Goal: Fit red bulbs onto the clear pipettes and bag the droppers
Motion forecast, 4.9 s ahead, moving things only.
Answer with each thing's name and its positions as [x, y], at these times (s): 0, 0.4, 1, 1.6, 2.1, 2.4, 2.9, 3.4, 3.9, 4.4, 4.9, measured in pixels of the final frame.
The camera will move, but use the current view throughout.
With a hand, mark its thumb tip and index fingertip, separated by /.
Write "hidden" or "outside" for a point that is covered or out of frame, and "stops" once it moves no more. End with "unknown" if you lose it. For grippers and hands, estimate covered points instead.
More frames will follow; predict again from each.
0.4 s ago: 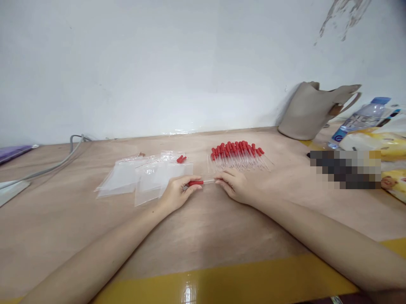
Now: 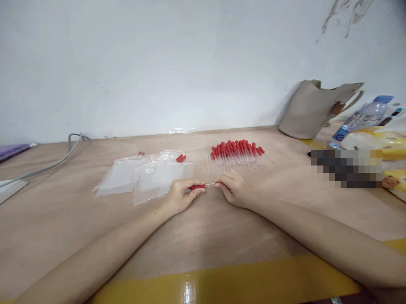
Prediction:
red rubber bulb: [198, 187] [197, 186] [205, 161] [214, 148] hidden hidden hidden hidden hidden hidden hidden
clear pipette: [211, 185] [210, 185] [217, 169] hidden hidden hidden hidden hidden hidden hidden hidden
red rubber bulb: [180, 157] [180, 157] [180, 157] [180, 157] [180, 157] [180, 157] [181, 156] [197, 176] [196, 177] [195, 178] [196, 183]
clear pipette: [211, 163] [211, 163] [211, 163] [211, 163] [210, 163] [211, 166] [215, 175] [210, 172] [209, 177] [207, 179] [208, 183]
left hand: [205, 189]/[206, 185] [204, 189]/[206, 185] [196, 181]/[194, 167] [194, 179]/[193, 175] [195, 181]/[192, 173] [184, 169]/[182, 165] [185, 157]/[182, 159] [197, 180]/[198, 175] [198, 181]/[201, 178] [199, 181]/[200, 181] [202, 184]/[204, 185]
right hand: [218, 183]/[217, 187] [213, 184]/[215, 190] [221, 170]/[219, 174] [217, 155]/[221, 157] [211, 160]/[214, 162] [214, 167]/[215, 169] [216, 181]/[221, 183] [219, 176]/[218, 177] [216, 181]/[211, 179] stops

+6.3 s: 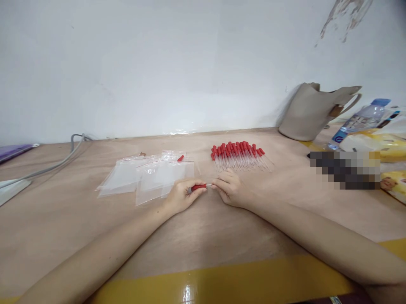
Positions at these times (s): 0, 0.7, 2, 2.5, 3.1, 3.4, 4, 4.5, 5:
red rubber bulb: [199, 187] [207, 151] [209, 156] stops
clear pipette: [211, 186] [213, 160] [216, 166] stops
red rubber bulb: [181, 158] [181, 158] [180, 159] [186, 148] [194, 176] [197, 180] [200, 184] [197, 183] [198, 187]
clear pipette: [208, 163] hidden [208, 178] [208, 180] [208, 176] [207, 179] [210, 182] [211, 181] [209, 185]
left hand: [205, 189]/[206, 186] [193, 178]/[189, 171] [184, 159]/[182, 159] [189, 149]/[187, 150] [197, 177]/[199, 176] [198, 181]/[202, 181] [203, 187]/[205, 185] [204, 187]/[205, 183] [204, 189]/[207, 186]
right hand: [214, 186]/[212, 187] [213, 157]/[216, 163] [213, 181]/[217, 179] [213, 179]/[216, 180] [216, 178]/[212, 179] [216, 179]/[211, 181] [217, 180]/[215, 183] [218, 182]/[216, 184] [214, 185]/[214, 189]

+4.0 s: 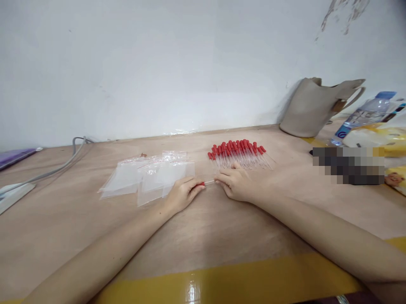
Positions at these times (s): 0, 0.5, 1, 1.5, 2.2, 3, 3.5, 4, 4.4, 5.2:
red rubber bulb: [200, 184] [198, 183] [199, 187] [199, 178] [219, 147] hidden hidden hidden hidden hidden
clear pipette: [211, 182] [212, 181] [210, 185] [210, 180] [224, 156] hidden hidden hidden hidden hidden
clear zip bag: [181, 175] [181, 175] [181, 175] [181, 175] [181, 175] [180, 178] [215, 198] [214, 203] [205, 199] [208, 198]
left hand: [204, 186]/[206, 185] [205, 186]/[206, 183] [205, 189]/[208, 185] [201, 182]/[202, 171] [195, 181]/[194, 173] [186, 175]/[185, 178] [212, 200]/[213, 199] [212, 217]/[215, 188] [206, 217]/[212, 186] [199, 214]/[206, 189]
right hand: [218, 180]/[216, 182] [219, 181]/[217, 183] [215, 185]/[215, 188] [215, 182]/[216, 186] [222, 153]/[225, 156] [230, 177]/[236, 181] [232, 187]/[232, 189] [232, 197]/[222, 196] [232, 221]/[213, 200] [233, 203]/[228, 201]

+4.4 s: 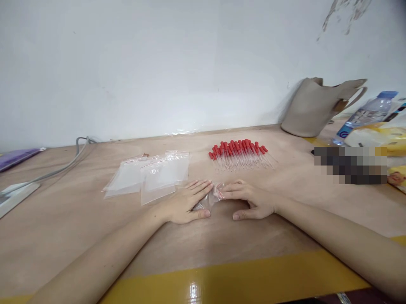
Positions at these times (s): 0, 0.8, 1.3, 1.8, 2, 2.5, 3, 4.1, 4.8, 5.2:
red-bulb dropper: hidden hidden [225, 151] [231, 145] [246, 163] [227, 189] [220, 194] [218, 202] stops
red-bulb dropper: hidden hidden hidden hidden hidden hidden hidden hidden [213, 152] [251, 171]
left hand: [209, 216]/[215, 186] [202, 213]/[209, 189] [202, 212]/[208, 189] [201, 208]/[207, 189] [202, 210]/[207, 188] [202, 212]/[207, 187] [204, 212]/[209, 187] [202, 213]/[212, 198] [201, 209]/[212, 198] [201, 210]/[211, 194]
right hand: [236, 220]/[217, 199] [236, 202]/[231, 200] [220, 142]/[223, 141] [233, 127]/[234, 131] [251, 144]/[253, 151] [241, 183]/[241, 181] [234, 195]/[234, 191] [234, 171]/[234, 172] [212, 151]/[214, 155] [245, 169]/[257, 154]

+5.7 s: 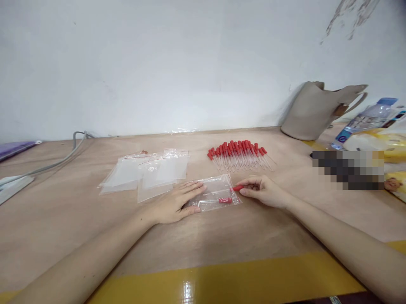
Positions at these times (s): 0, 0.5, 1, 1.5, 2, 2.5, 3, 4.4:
red-bulb dropper: [228, 191] [214, 198] stops
red-bulb dropper: hidden hidden [216, 158] [212, 152] [245, 170] [226, 186] [221, 191] [213, 194]
right hand: [240, 192]/[236, 189] [233, 195]/[229, 200] [213, 161]/[214, 160] [209, 151]/[210, 153] [243, 166]/[251, 155] [237, 184]/[237, 181] [234, 188]/[231, 187] unknown

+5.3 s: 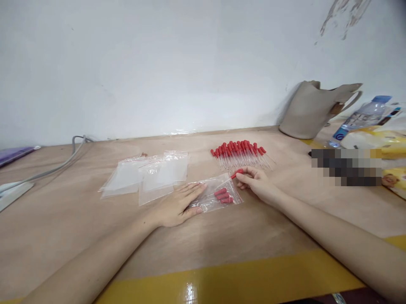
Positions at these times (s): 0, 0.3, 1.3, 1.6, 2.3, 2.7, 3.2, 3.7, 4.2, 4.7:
red-bulb dropper: [229, 180] [228, 184] [222, 187] [216, 188] [212, 192] stops
red-bulb dropper: [266, 157] [266, 157] [266, 157] [266, 157] [268, 156] [250, 151] [240, 168] [230, 178] [222, 185] [215, 187]
right hand: [237, 173]/[238, 174] [238, 185]/[234, 183] [233, 186]/[231, 180] [227, 183]/[226, 184] [269, 157]/[272, 154] [246, 152]/[256, 134] [240, 164]/[244, 160] [238, 175]/[239, 172] [229, 182]/[223, 180] [226, 181]/[227, 181]

